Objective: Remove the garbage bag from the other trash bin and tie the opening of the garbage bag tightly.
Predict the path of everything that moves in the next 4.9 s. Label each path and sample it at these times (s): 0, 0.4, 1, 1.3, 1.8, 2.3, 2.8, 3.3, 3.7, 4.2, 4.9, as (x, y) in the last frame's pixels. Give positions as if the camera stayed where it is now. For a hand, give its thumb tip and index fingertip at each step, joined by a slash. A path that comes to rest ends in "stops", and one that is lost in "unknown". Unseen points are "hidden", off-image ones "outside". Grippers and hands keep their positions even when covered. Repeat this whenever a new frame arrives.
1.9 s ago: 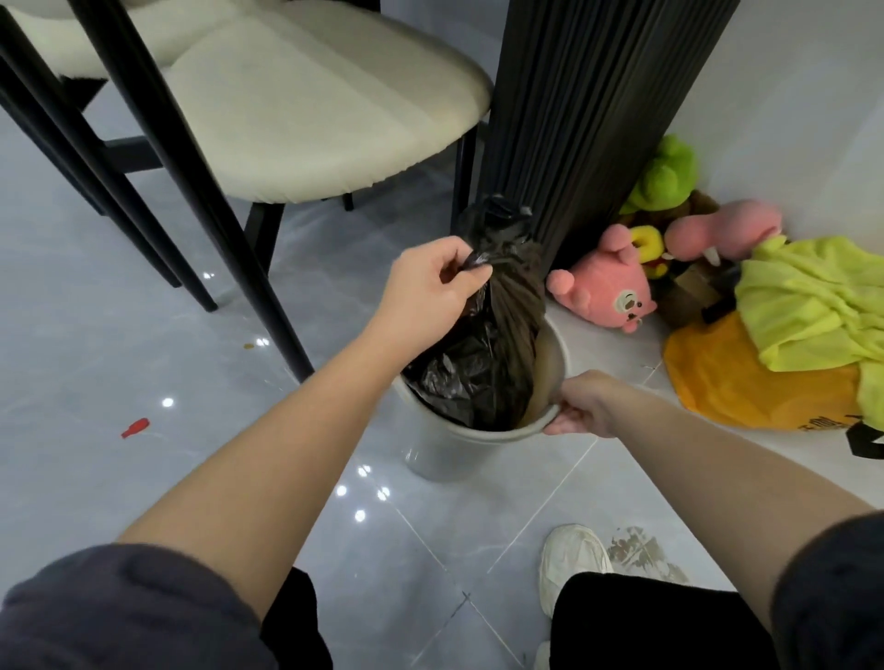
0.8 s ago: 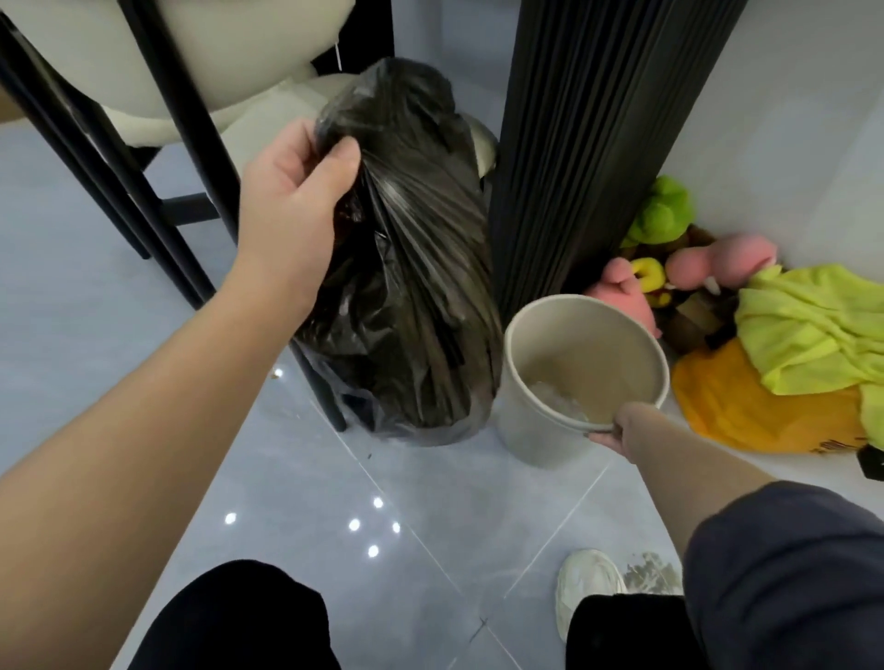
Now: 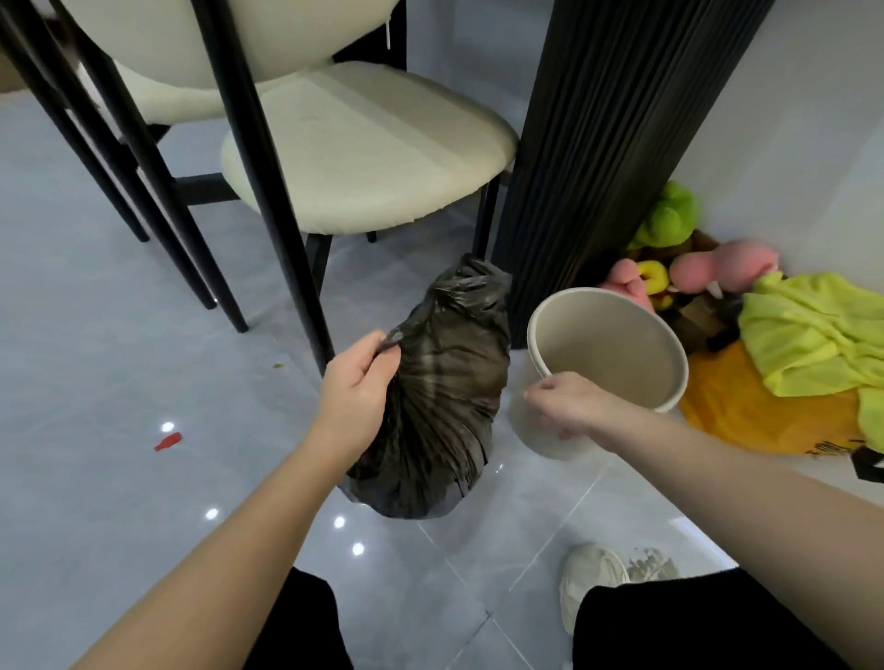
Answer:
black garbage bag: (434, 398) (424, 468) (423, 441) (436, 434) (429, 462) (435, 441) (468, 475) (451, 469) (445, 450) (418, 494) (458, 456)
left hand: (397, 346)/(400, 364) (406, 382)/(383, 410) (374, 394)/(366, 404) (377, 384)/(387, 385) (421, 399)/(408, 401) (397, 405)/(390, 408) (438, 419)/(441, 402) (433, 396)/(422, 420) (391, 402)/(377, 410) (423, 395)/(405, 404) (411, 425)/(398, 420)
right hand: (529, 392)/(534, 409) (498, 387)/(500, 383) (516, 392)/(538, 401) (484, 376)/(493, 365) (496, 350)/(502, 356) (516, 373)/(511, 370) (470, 381)/(487, 404) (452, 410)/(488, 425) (479, 373)/(456, 376) (424, 425)/(423, 438) (459, 364)/(481, 376)

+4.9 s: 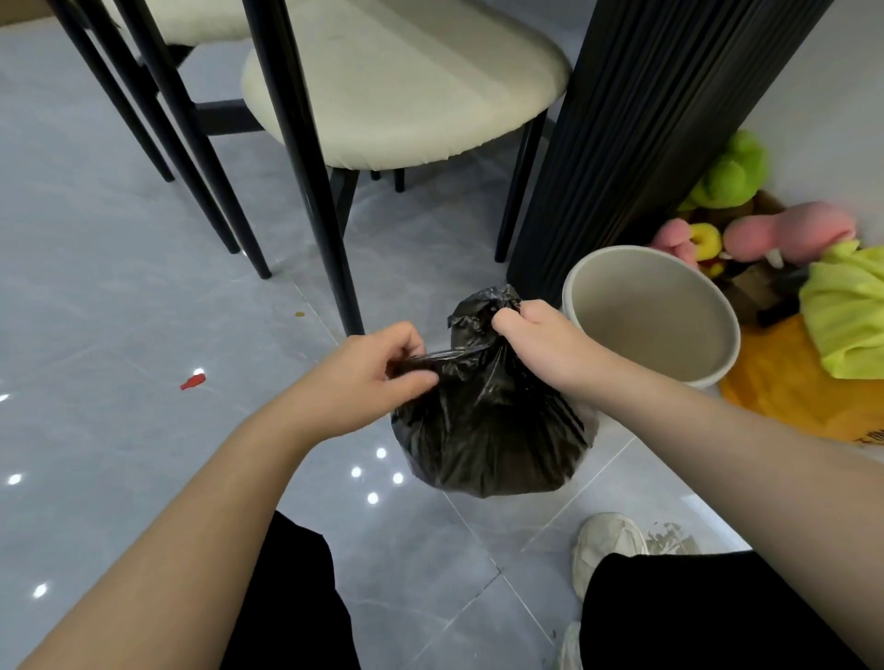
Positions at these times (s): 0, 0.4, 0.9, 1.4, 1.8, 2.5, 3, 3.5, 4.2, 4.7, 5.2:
black garbage bag: (486, 412) (460, 403) (467, 415) (448, 418) (484, 414) (429, 459) (459, 421) (462, 424) (480, 356) (468, 382) (483, 380)
left hand: (437, 376)/(423, 370) (384, 369)/(373, 364) (396, 344)/(394, 355) (410, 348)/(411, 347) (387, 366)/(377, 374) (450, 355)/(445, 355) (435, 375)/(423, 374) (461, 370)/(443, 338) (529, 399)/(451, 294) (424, 331)/(409, 292) (429, 367)/(431, 284)
right hand: (493, 314)/(517, 328) (506, 316)/(533, 326) (503, 344)/(495, 355) (473, 364)/(488, 371) (490, 348)/(490, 353) (436, 386)/(430, 386) (460, 326)/(460, 342) (450, 323)/(466, 350) (466, 278)/(486, 320) (471, 310)/(519, 334) (469, 336)/(508, 354)

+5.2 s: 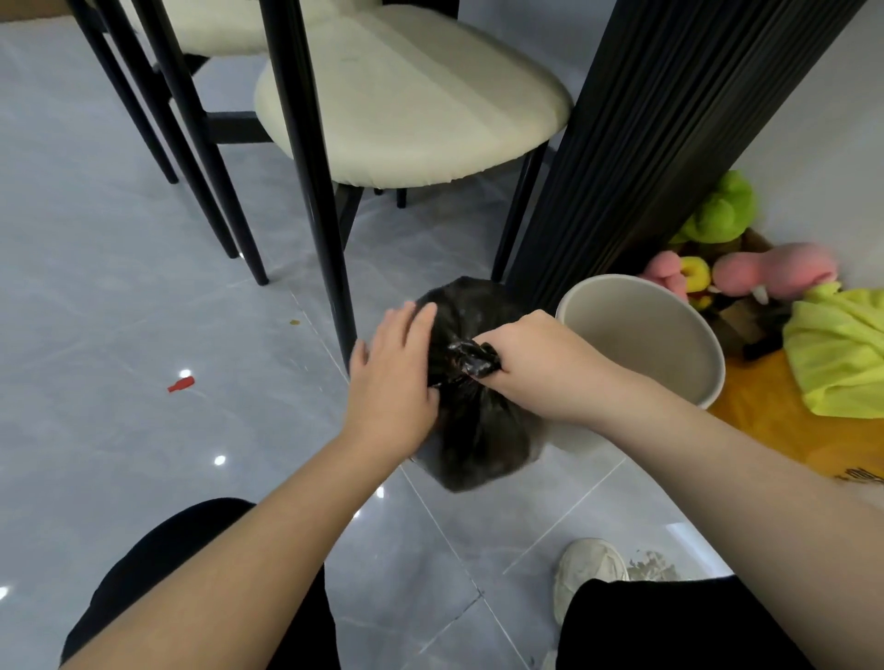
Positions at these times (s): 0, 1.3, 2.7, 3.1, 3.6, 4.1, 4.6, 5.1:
black garbage bag: (474, 401) (465, 409) (480, 433) (465, 431) (469, 448) (422, 476) (425, 482) (464, 481)
left hand: (421, 384)/(428, 302) (423, 356)/(413, 303) (425, 366)/(422, 312) (431, 389)/(437, 331) (473, 372)/(465, 371) (447, 371)/(440, 382) (433, 362)/(426, 371) (404, 353)/(405, 361)
right hand: (462, 357)/(500, 377) (472, 332)/(502, 360) (465, 338)/(491, 365) (463, 358)/(468, 359) (462, 363)/(448, 370) (441, 415)/(423, 406) (442, 418)/(423, 409) (418, 387)/(454, 411)

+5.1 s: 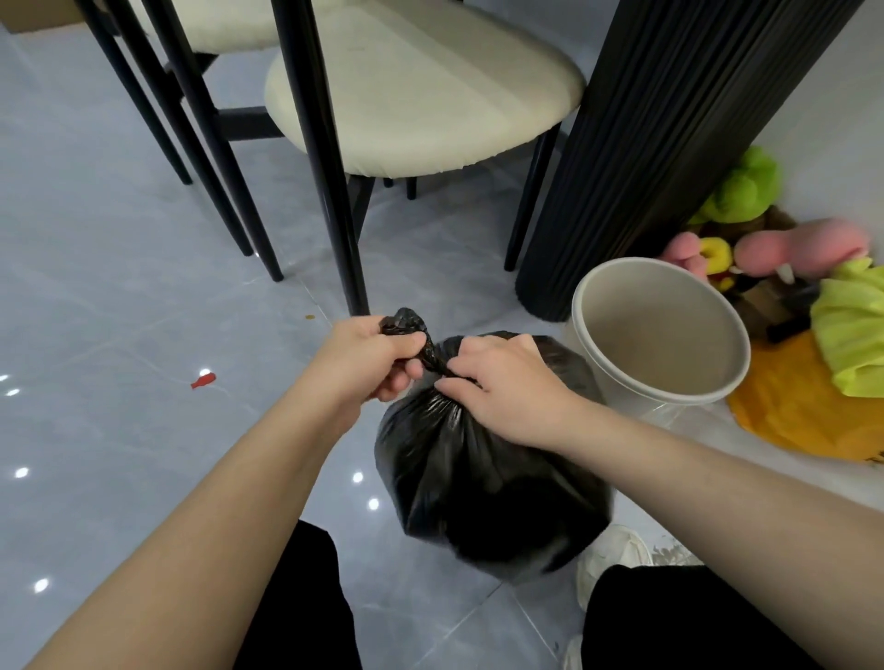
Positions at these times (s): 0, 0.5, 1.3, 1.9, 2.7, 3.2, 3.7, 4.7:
black garbage bag: (486, 467) (506, 475) (504, 488) (494, 437) (469, 445) (446, 525) (433, 506) (515, 562)
left hand: (422, 341)/(424, 348) (464, 380)/(465, 359) (454, 392)/(457, 371) (464, 402)/(464, 422) (438, 371)/(436, 395) (469, 398)/(498, 402) (468, 398)/(467, 396) (503, 441)/(502, 408)
right hand: (437, 374)/(474, 398) (472, 383)/(510, 400) (470, 380)/(480, 403) (481, 377)/(487, 383) (496, 402)/(471, 420) (500, 440)/(482, 452) (461, 433)/(453, 450) (495, 466)/(477, 470)

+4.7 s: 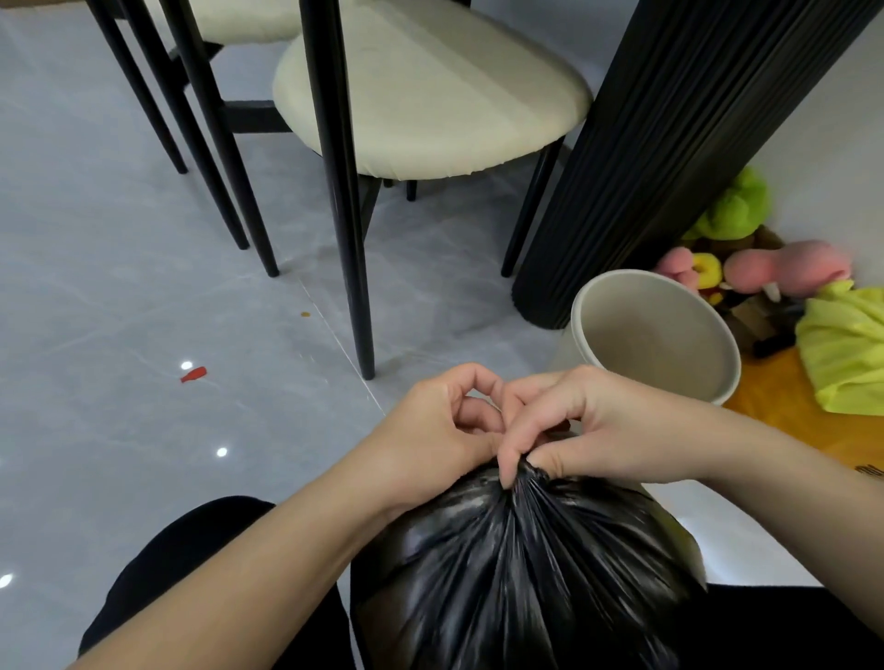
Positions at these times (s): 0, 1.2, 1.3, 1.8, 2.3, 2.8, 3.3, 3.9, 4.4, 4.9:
black garbage bag: (525, 566) (486, 483) (471, 474) (473, 472) (437, 504) (468, 448) (472, 449) (469, 447) (470, 454) (460, 447)
left hand: (511, 446)/(512, 414) (494, 384)/(470, 382) (472, 367)/(438, 408) (468, 326)/(442, 370) (472, 342)/(451, 378) (457, 474)/(431, 381) (480, 463)/(459, 405) (472, 473)/(455, 417) (468, 452)/(454, 405) (480, 373)/(477, 377)
right hand: (508, 471)/(491, 475) (475, 385)/(469, 391) (469, 387)/(470, 397) (482, 365)/(466, 363) (445, 401)/(447, 406) (461, 425)/(461, 408) (465, 414)/(481, 405) (450, 426)/(477, 385) (486, 435)/(477, 422) (463, 406)/(460, 392)

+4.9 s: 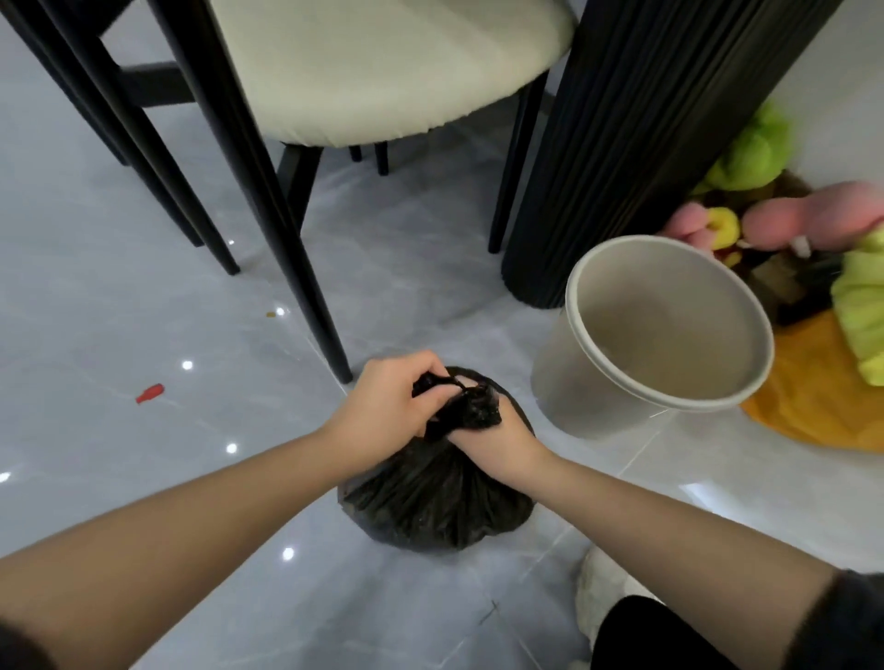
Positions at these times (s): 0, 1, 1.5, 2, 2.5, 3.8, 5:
black garbage bag: (435, 477) (388, 469) (367, 543) (445, 596) (465, 606) (439, 482) (444, 432)
left hand: (454, 384)/(449, 391) (314, 432)/(332, 451) (326, 379)/(327, 397) (328, 460)/(379, 369) (334, 455)/(308, 485) (419, 408)/(387, 453) (415, 423)/(421, 458)
right hand: (438, 422)/(435, 405) (400, 414)/(382, 407) (365, 412)/(368, 444) (347, 479)/(406, 478) (361, 524)/(415, 535) (441, 439)/(463, 441) (452, 396)/(462, 410)

